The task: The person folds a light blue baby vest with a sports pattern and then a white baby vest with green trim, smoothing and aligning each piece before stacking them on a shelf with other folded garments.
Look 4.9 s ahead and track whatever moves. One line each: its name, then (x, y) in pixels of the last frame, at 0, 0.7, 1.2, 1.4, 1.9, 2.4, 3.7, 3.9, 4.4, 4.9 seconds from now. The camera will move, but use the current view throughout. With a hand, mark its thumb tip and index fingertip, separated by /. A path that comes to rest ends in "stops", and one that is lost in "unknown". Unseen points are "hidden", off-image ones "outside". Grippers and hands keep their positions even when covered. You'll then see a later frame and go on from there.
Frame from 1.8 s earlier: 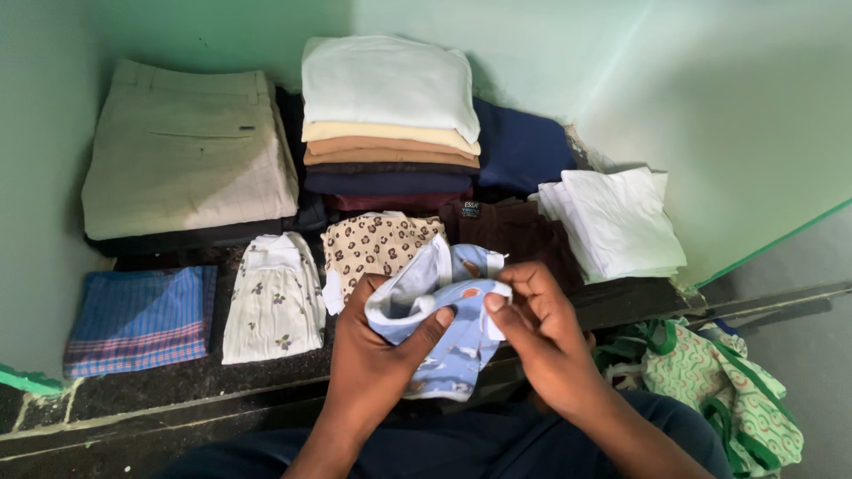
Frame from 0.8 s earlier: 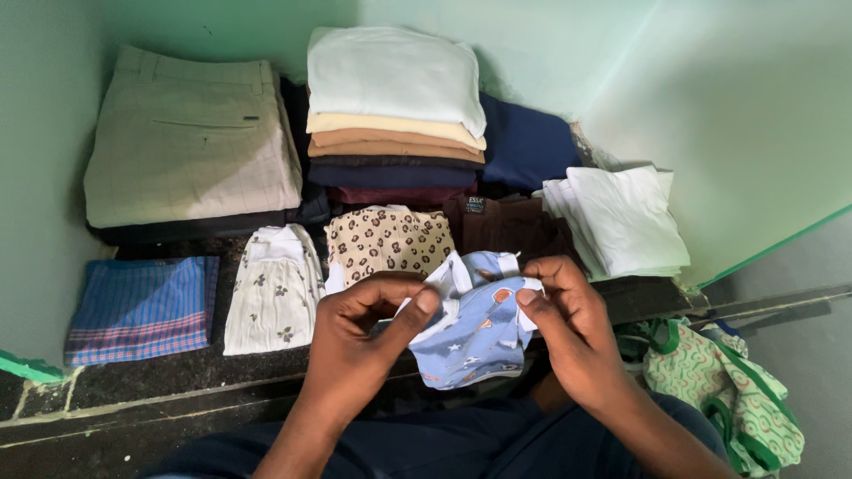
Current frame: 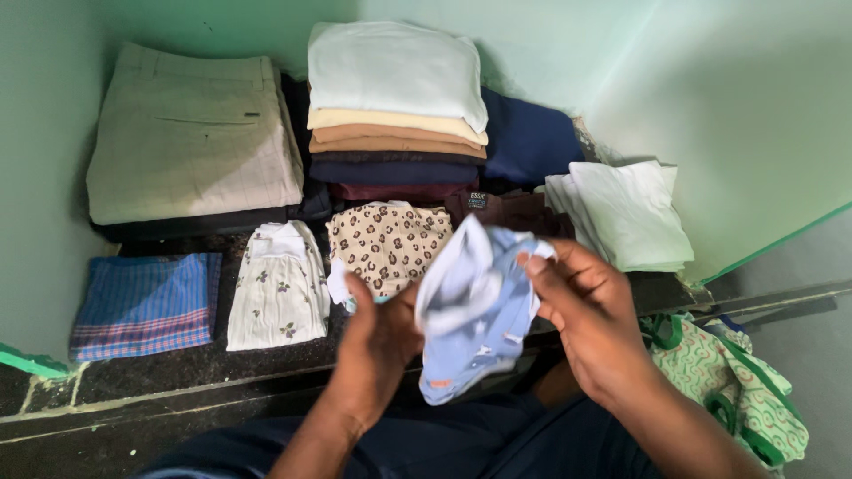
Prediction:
light blue sports-pattern baby vest: (477, 306) (459, 344) (464, 320) (467, 319) (453, 312) (450, 324) (485, 385) (502, 331) (461, 332) (451, 329)
left hand: (359, 265)/(455, 269) (422, 284)/(439, 318) (447, 314)/(410, 247) (447, 326)/(436, 262) (421, 315)/(425, 279) (429, 298)/(416, 299) (414, 280)/(464, 311) (381, 277)/(450, 275) (386, 298)/(451, 285) (425, 311)/(460, 298)
right hand: (532, 264)/(515, 255) (517, 297)/(510, 269) (521, 302)/(509, 273) (505, 326)/(499, 269) (495, 305)/(488, 284) (494, 295)/(491, 296) (515, 337)/(486, 335) (537, 326)/(498, 321) (501, 326)/(518, 291) (455, 330)/(460, 279)

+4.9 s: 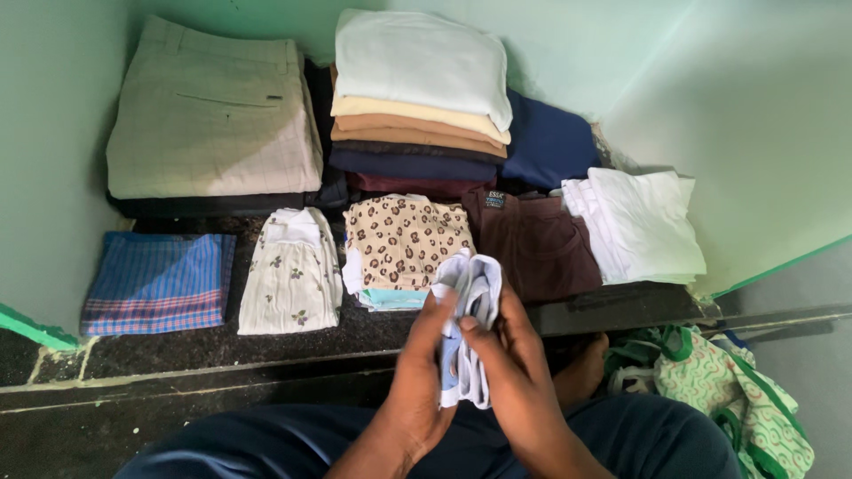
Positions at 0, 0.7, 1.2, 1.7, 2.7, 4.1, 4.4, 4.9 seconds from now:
light blue sports-pattern baby vest: (466, 322) (474, 322) (487, 313) (465, 320) (433, 317) (425, 303) (422, 298) (461, 330)
left hand: (442, 303)/(476, 291) (445, 310)/(475, 292) (477, 307)/(473, 259) (454, 302)/(466, 271) (386, 272)/(407, 276) (376, 268)/(400, 266) (368, 262)/(386, 257) (429, 278)/(447, 288)
right hand: (471, 323)/(478, 273) (478, 321)/(474, 280) (513, 307)/(478, 280) (496, 299)/(480, 236) (469, 331)/(462, 342) (451, 340)/(451, 316) (455, 330)/(451, 316) (501, 311)/(478, 306)

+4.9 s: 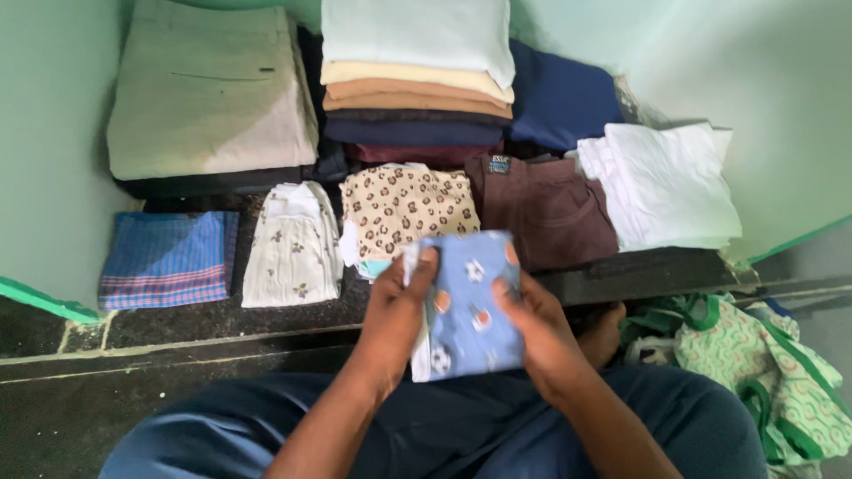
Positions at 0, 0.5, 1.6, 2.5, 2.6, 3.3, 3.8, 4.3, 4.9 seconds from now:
light blue sports-pattern baby vest: (466, 305) (545, 244) (441, 209) (426, 209) (428, 224) (431, 225) (434, 225) (429, 213) (422, 205)
left hand: (427, 252)/(449, 262) (427, 256)/(461, 265) (408, 208)/(395, 196) (362, 200)/(358, 193) (378, 189)/(378, 169) (405, 206)/(406, 183) (406, 203)/(410, 181) (326, 155)/(347, 154) (345, 160)/(370, 152)
right hand: (507, 284)/(485, 280) (552, 278)/(559, 257) (481, 170)/(490, 163) (467, 177)/(483, 153) (458, 189)/(462, 164) (445, 197)/(441, 178) (450, 197)/(448, 180) (487, 179)/(484, 160) (394, 235)/(392, 193)

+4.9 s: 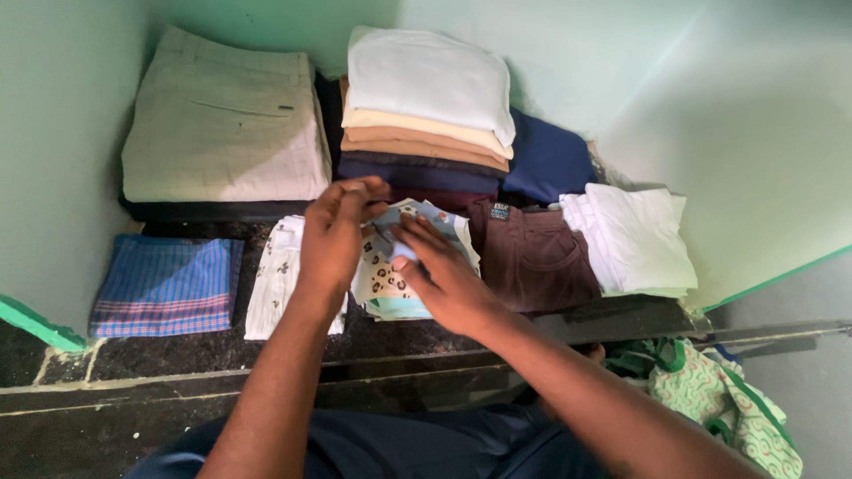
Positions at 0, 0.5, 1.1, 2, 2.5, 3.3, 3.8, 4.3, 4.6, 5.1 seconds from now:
light blue sports-pattern baby vest: (419, 237) (467, 178) (426, 235) (427, 256) (418, 250) (426, 232) stops
left hand: (356, 190)/(377, 185) (387, 205)/(455, 241) (399, 222)/(375, 209) (416, 236)/(403, 206) (402, 233)/(388, 209) (368, 309)/(349, 281) (378, 302)/(355, 292) (365, 297)/(349, 299) (375, 302)/(358, 308) (374, 306)/(360, 307)
right hand: (395, 262)/(393, 223) (543, 161)/(508, 149) (461, 217)/(459, 216) (443, 236)/(440, 211) (446, 234)/(440, 213) (469, 300)/(474, 285) (463, 304)/(473, 291) (468, 302)/(474, 299) stops

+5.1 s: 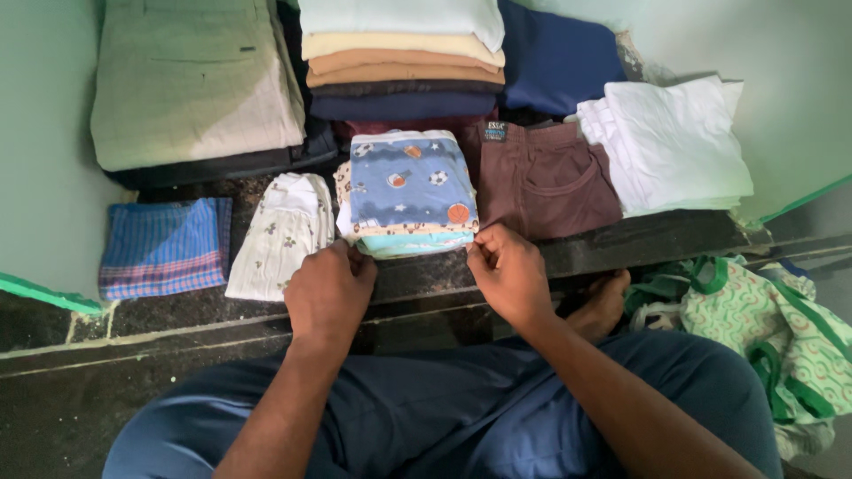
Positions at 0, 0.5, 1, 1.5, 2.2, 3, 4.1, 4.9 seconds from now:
left hand: (368, 262)/(354, 264) (388, 257)/(371, 265) (437, 283)/(433, 245) (441, 284)/(442, 248) (446, 280)/(437, 247) (457, 287)/(438, 248) (455, 299)/(431, 248) (377, 262)/(350, 255)
right hand: (469, 246)/(476, 246) (467, 244)/(473, 243) (467, 244)/(470, 240) (463, 249)/(470, 239) (463, 249)/(475, 240) (466, 253)/(475, 248) (455, 253)/(475, 237) (466, 244)/(486, 219)

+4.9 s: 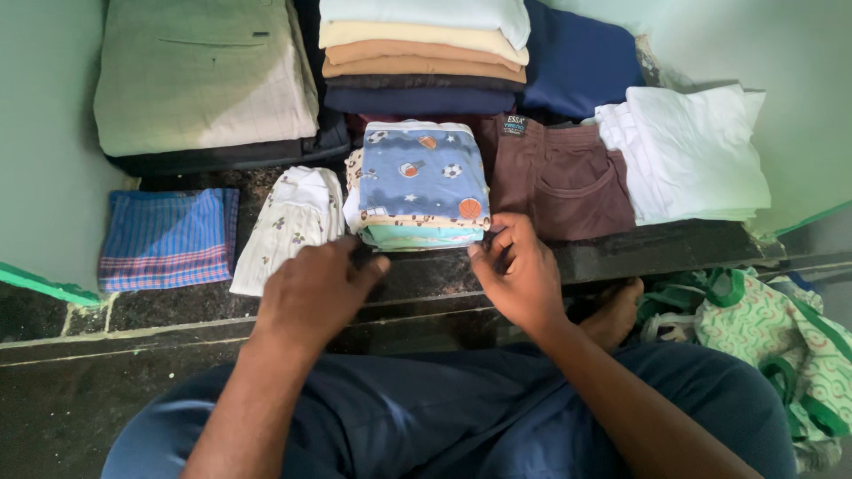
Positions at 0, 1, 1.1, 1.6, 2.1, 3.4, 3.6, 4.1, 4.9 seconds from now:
white patterned baby vest with green trim: (775, 335) (775, 335) (775, 335) (775, 335) (775, 335) (775, 335) (775, 335) outside outside
left hand: (384, 267)/(356, 257) (372, 241)/(355, 250) (370, 239)/(356, 246) (349, 210)/(345, 206) (373, 222)/(347, 201) (585, 287)/(585, 292) (620, 282)/(640, 303) (696, 338)/(688, 318) outside
right hand: (476, 251)/(497, 226) (483, 236)/(492, 226) (484, 236)/(490, 231) (485, 237)/(493, 223) (480, 247)/(488, 230) (616, 250)/(616, 241) (756, 302)/(766, 284) outside outside

